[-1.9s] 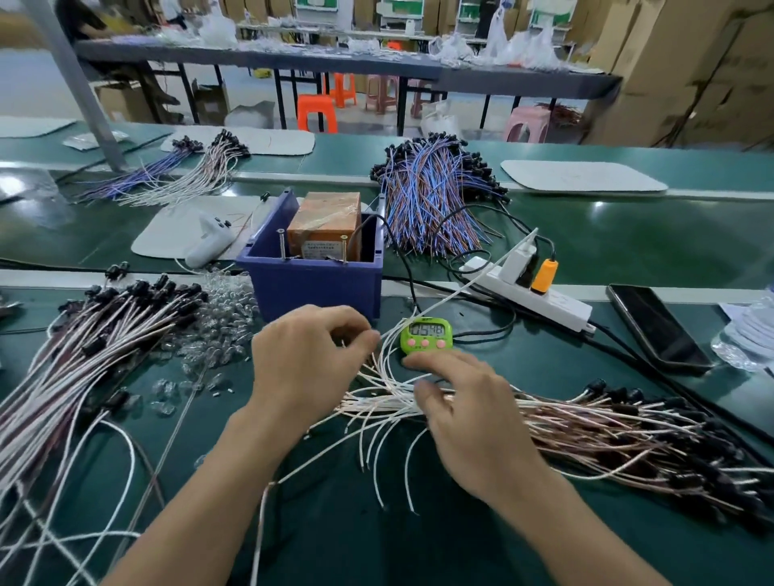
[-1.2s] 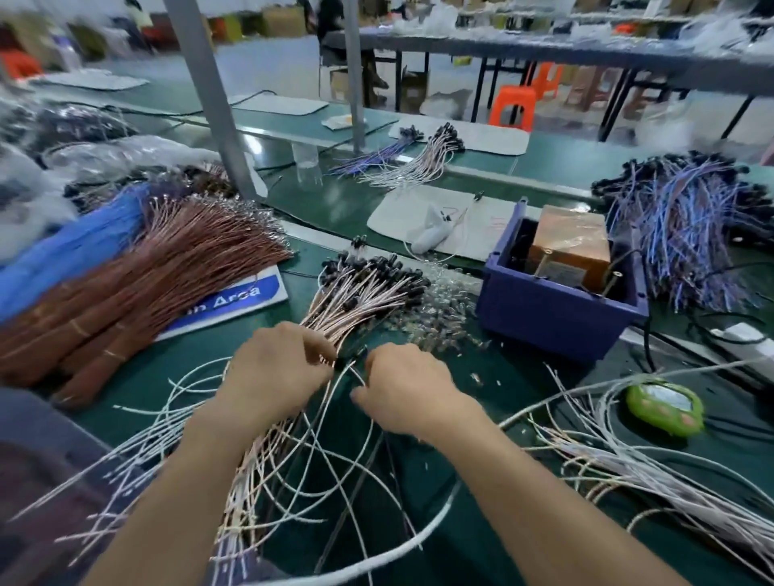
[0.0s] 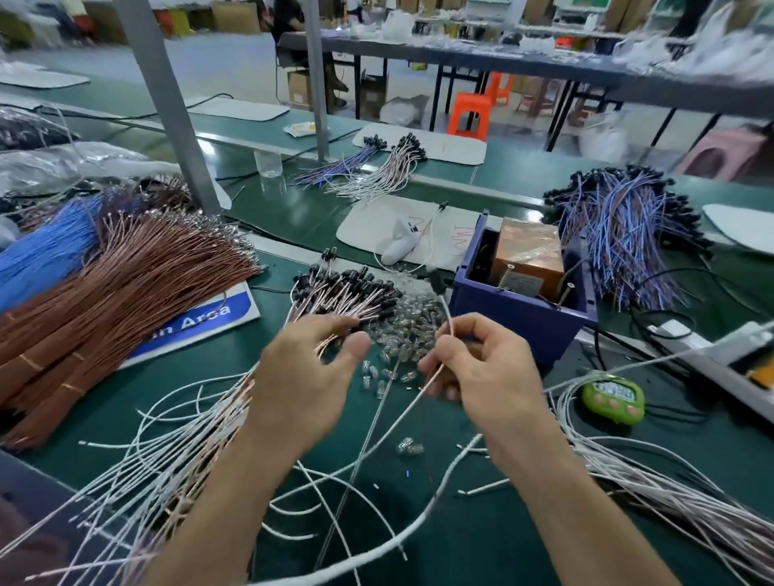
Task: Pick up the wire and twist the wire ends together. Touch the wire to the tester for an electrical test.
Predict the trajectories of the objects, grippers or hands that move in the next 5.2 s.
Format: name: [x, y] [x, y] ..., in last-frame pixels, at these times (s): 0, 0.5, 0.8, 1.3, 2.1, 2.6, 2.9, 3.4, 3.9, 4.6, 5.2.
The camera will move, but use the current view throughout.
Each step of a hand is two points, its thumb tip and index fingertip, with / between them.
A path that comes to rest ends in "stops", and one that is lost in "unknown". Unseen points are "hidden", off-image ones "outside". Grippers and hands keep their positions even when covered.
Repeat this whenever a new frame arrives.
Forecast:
white and brown wire with black socket: [426, 387] [556, 373] [569, 396] [669, 392] [586, 378] [503, 403] [505, 392] [539, 385] [561, 370] [508, 402] [515, 398]
left hand: [366, 335]/[358, 321] [456, 379]/[480, 373] [534, 374]/[555, 356] [644, 391]/[659, 389] [499, 377]/[512, 364] [484, 405]/[499, 392] [488, 385]/[485, 379] [514, 377]/[520, 378] [551, 394]/[552, 375] [431, 296]/[451, 306] [468, 304]/[476, 310]
right hand: [440, 339]/[433, 344] [624, 356]/[631, 355] [634, 431]/[628, 474] [681, 416]/[694, 412] [646, 358]/[651, 368] [511, 399]/[510, 405] [519, 394]/[517, 402] [551, 388]/[550, 383] [570, 374]/[569, 370] [652, 338]/[648, 340] [595, 341]/[592, 344]

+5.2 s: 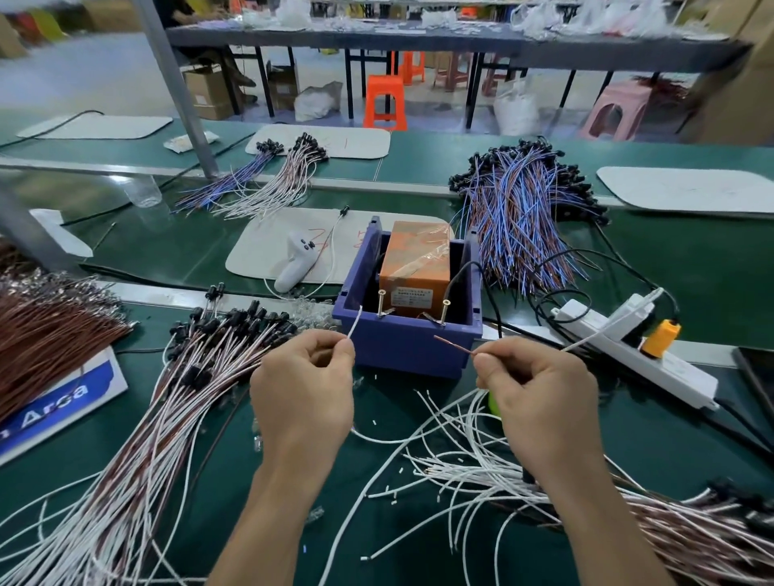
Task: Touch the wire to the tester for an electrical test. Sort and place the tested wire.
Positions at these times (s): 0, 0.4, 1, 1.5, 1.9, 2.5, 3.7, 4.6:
white and brown wire with black socket: [402, 440] [412, 423] [418, 419] [421, 415] [427, 412] [439, 408] [531, 454] [604, 471]
left hand: [345, 339]/[352, 347] [362, 337]/[369, 343] [358, 335]/[366, 348] [365, 334]/[373, 342] [366, 334]/[375, 342] [364, 335]/[371, 341] [465, 453]/[455, 444] [445, 415]/[436, 424]
right hand: [477, 358]/[471, 365] [467, 339]/[462, 343] [469, 323]/[466, 329] [469, 322]/[466, 328] [471, 316]/[468, 325] [469, 310]/[468, 320] [586, 473]/[558, 438] [767, 534]/[736, 508]

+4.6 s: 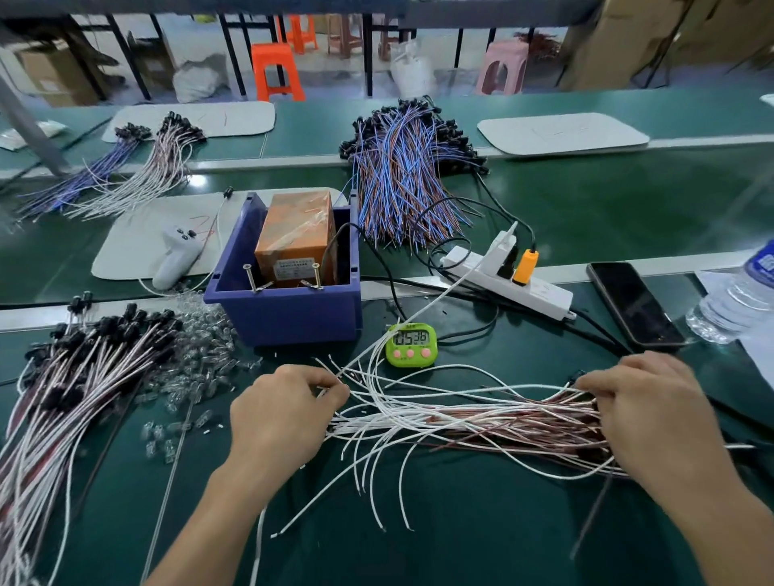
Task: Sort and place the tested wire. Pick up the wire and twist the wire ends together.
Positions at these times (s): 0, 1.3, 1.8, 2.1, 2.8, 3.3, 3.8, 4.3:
white and brown wire with black socket: hidden hidden hidden hidden hidden [48, 441] outside [204, 414]
left hand: [343, 375]/[337, 386] [190, 408]/[195, 380] [60, 460]/[27, 424] [50, 459]/[30, 425] [20, 519]/[19, 481] [57, 451]/[31, 426] outside [116, 417]/[107, 406]
right hand: [606, 406]/[583, 392] [231, 391]/[211, 396] [140, 390]/[106, 384] outside/[92, 542] [80, 464]/[73, 469] [98, 406]/[32, 408] [25, 342]/[24, 367] [320, 405]/[269, 405]

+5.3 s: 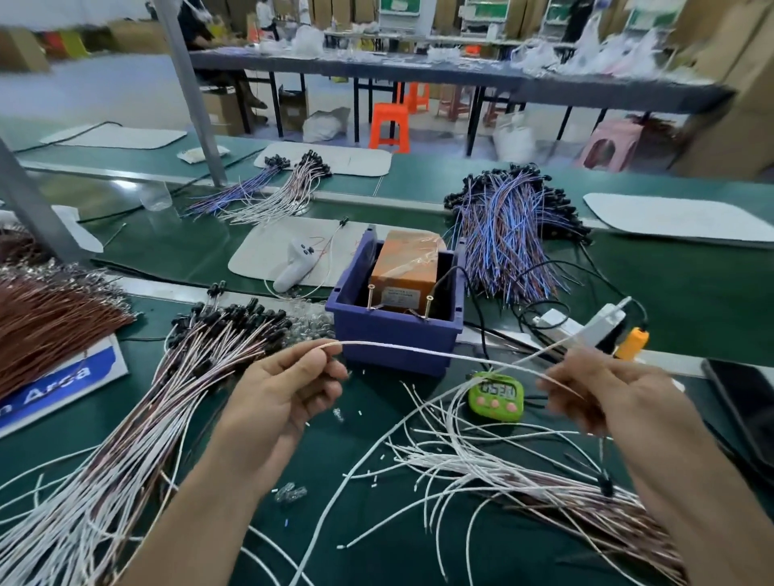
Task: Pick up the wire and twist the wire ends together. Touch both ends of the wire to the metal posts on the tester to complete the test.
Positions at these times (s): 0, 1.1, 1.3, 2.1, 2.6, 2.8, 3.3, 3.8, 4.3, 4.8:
white and brown wire with black socket: [466, 358] [406, 385] [401, 379] [392, 423] [420, 384] [420, 386] [413, 390] [410, 394] [387, 469] [406, 393]
left hand: [323, 357]/[341, 351] [325, 383]/[331, 357] [341, 393]/[350, 358] [314, 355]/[337, 343] [409, 387]/[411, 377] [408, 387]/[408, 382] [378, 372]/[379, 390] [374, 372]/[358, 412] [339, 362]/[332, 396] [332, 336]/[347, 350]
right hand: [558, 352]/[538, 378] [448, 439]/[430, 427] [452, 425]/[432, 426] [450, 386]/[432, 394] [427, 394]/[431, 421] [427, 398]/[433, 423] [444, 396]/[438, 405] [440, 402]/[437, 408] [469, 382]/[466, 373] [457, 337]/[455, 338]

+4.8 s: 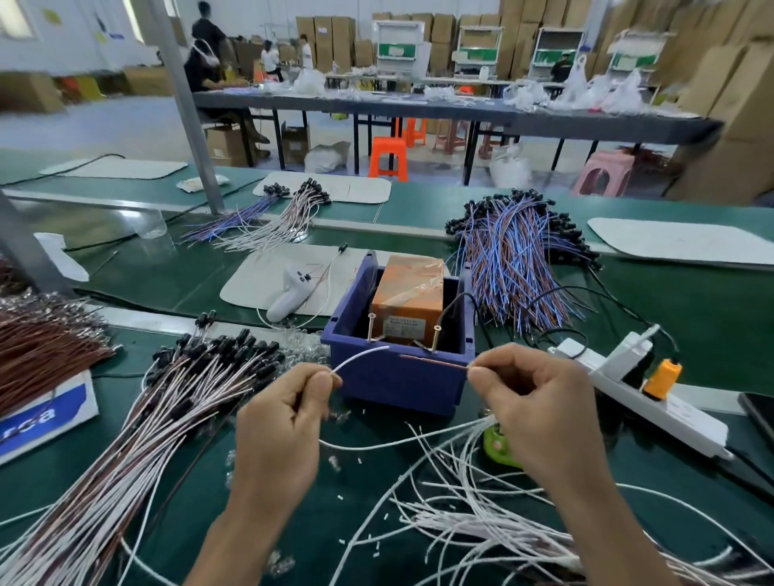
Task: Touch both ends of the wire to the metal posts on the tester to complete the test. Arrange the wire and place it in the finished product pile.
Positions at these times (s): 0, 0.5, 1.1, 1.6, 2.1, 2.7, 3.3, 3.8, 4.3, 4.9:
white and brown wire with black socket: [411, 440] [403, 449] [411, 453] [413, 451] [417, 447] [421, 461] [545, 520] [597, 537] hidden hidden
left hand: [325, 372]/[342, 388] [309, 375]/[317, 387] [318, 371]/[325, 389] [320, 374]/[329, 388] [320, 373]/[331, 390] [313, 370]/[319, 410] [414, 441]/[430, 450] [497, 485]/[506, 469] [538, 539]/[543, 523] [376, 447]/[396, 436]
right hand: [467, 372]/[466, 373] [466, 371]/[469, 382] [466, 364]/[468, 377] [468, 359]/[472, 373] [478, 360]/[480, 375] [476, 365]/[480, 382] [682, 489]/[665, 507] [663, 559]/[664, 573] outside/[583, 484] [397, 493]/[383, 431]

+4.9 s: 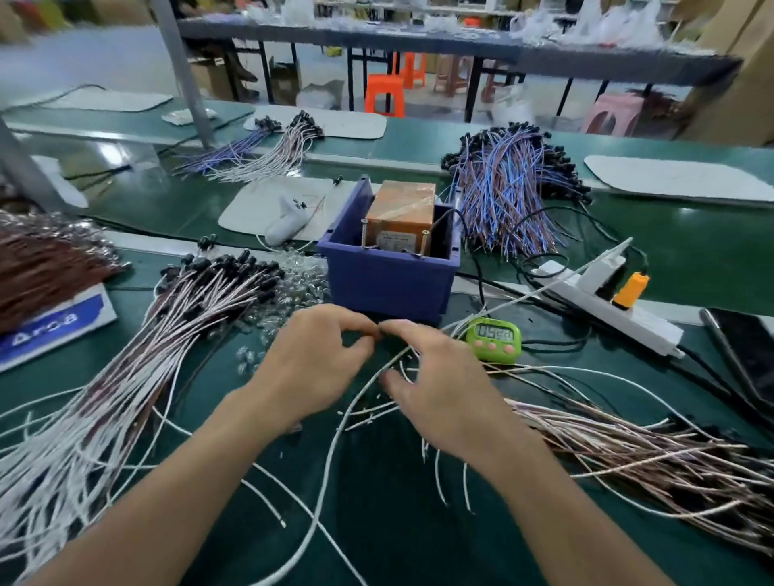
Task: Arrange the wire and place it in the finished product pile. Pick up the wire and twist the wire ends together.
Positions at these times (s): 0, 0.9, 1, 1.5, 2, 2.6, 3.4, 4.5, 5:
white and brown wire with black socket: hidden hidden hidden [144, 318] [135, 189] [400, 291] [446, 361] [429, 343] [443, 322]
left hand: [367, 338]/[385, 329] [162, 348]/[138, 298] [176, 361]/[150, 304] [160, 360]/[156, 324] [131, 346]/[137, 344] [260, 311]/[270, 298] [451, 371]/[463, 340] [417, 326]/[417, 347] [392, 324]/[401, 315]
right hand: [384, 370]/[373, 321] [196, 321]/[170, 296] [192, 324]/[168, 302] [167, 281]/[138, 299] [197, 138]/[174, 162] [519, 291]/[501, 286] [465, 372]/[447, 346] [437, 352]/[429, 354] [482, 321]/[478, 328]

